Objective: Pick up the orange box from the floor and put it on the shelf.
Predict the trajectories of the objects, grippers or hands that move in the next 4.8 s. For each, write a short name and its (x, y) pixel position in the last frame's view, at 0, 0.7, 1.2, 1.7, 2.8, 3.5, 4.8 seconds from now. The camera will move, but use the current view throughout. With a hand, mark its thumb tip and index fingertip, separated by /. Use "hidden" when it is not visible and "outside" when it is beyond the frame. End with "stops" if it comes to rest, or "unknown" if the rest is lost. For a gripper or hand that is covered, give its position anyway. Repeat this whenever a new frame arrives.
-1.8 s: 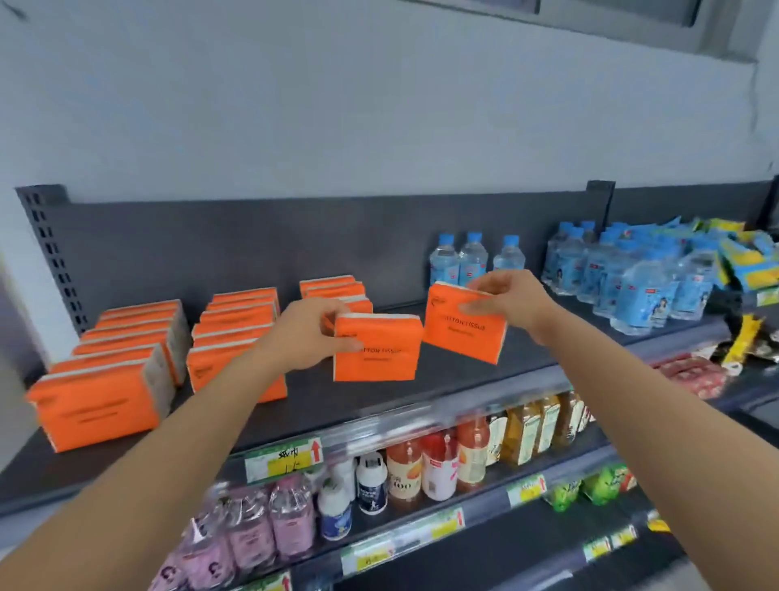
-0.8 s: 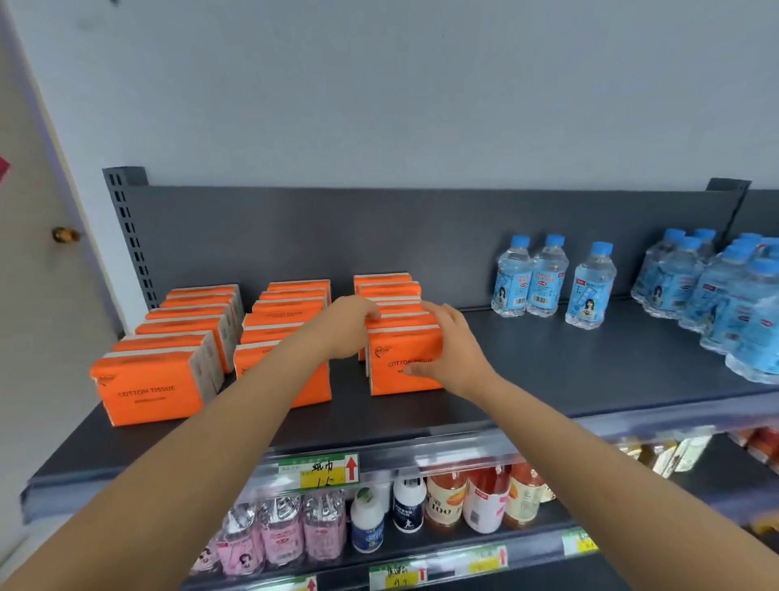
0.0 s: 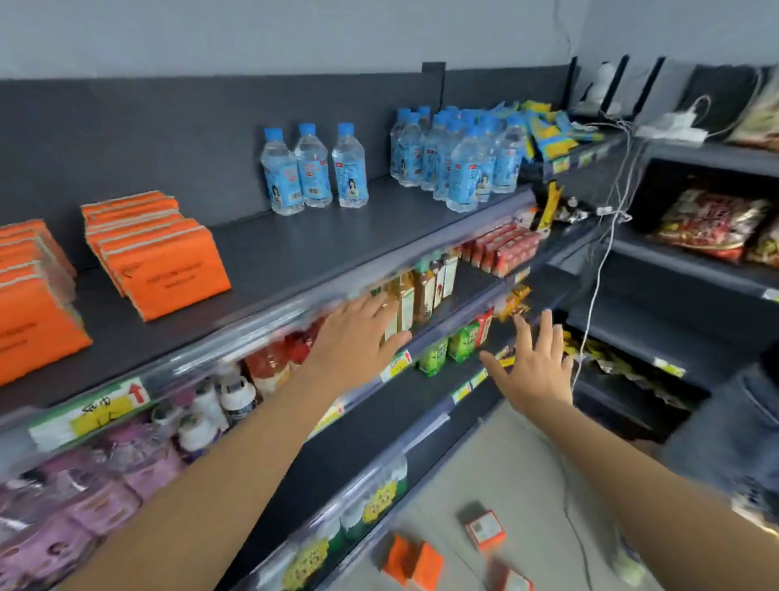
orange tissue pack: (484, 530) (484, 530) (484, 530) (487, 536) (467, 568) (471, 555) (492, 168)
orange tissue pack: (516, 581) (516, 581) outside (500, 562) (500, 561) (491, 529) (503, 194)
left hand: (408, 330)/(396, 299) (488, 502)/(469, 474) (480, 572)/(473, 540) (488, 554)/(479, 528) (478, 576)/(454, 536) (460, 549)/(465, 538) (452, 164)/(447, 150)
right hand: (482, 350)/(518, 316) (550, 512)/(572, 497) (506, 590)/outside (488, 553)/(505, 542) (496, 571)/(505, 549) (490, 537)/(493, 519) (519, 176)/(503, 164)

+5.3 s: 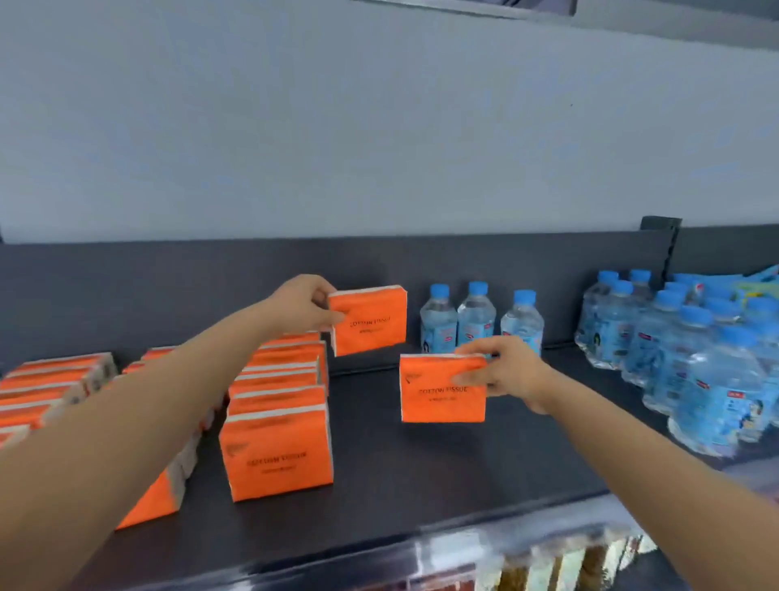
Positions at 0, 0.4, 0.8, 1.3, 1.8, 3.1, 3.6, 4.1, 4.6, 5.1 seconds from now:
orange tissue pack: (443, 388) (391, 367) (372, 364) (373, 349) stops
orange tissue pack: outside outside outside outside outside outside outside outside (428, 539) (368, 369)
orange tissue pack: outside outside outside outside outside outside outside outside (569, 587) (469, 439)
left hand: (343, 320)/(337, 306) (348, 347)/(350, 324) (336, 333)/(354, 318) (526, 497)/(476, 434) outside outside outside outside (374, 548)/(402, 458) (340, 363)/(346, 332)
right hand: (457, 387)/(454, 363) (391, 367)/(401, 335) (383, 375)/(400, 325) (562, 502)/(595, 443) outside outside outside outside outside/(528, 524) (465, 440)/(471, 394)

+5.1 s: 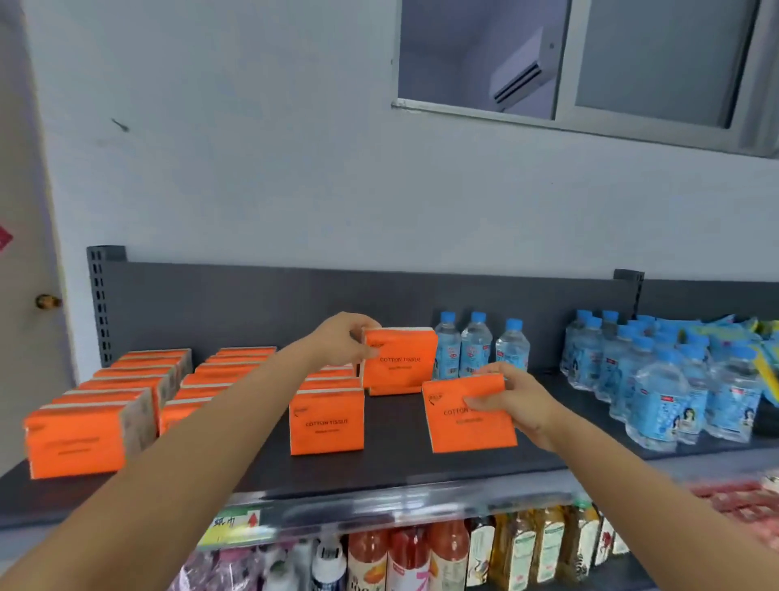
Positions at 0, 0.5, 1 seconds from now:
orange tissue pack: (469, 413) (428, 381) (406, 384)
left hand: (381, 353)/(384, 333) (384, 370)/(386, 354) (370, 373)/(384, 363)
right hand: (466, 407)/(471, 381) (426, 390)/(427, 367) (404, 384)/(403, 357)

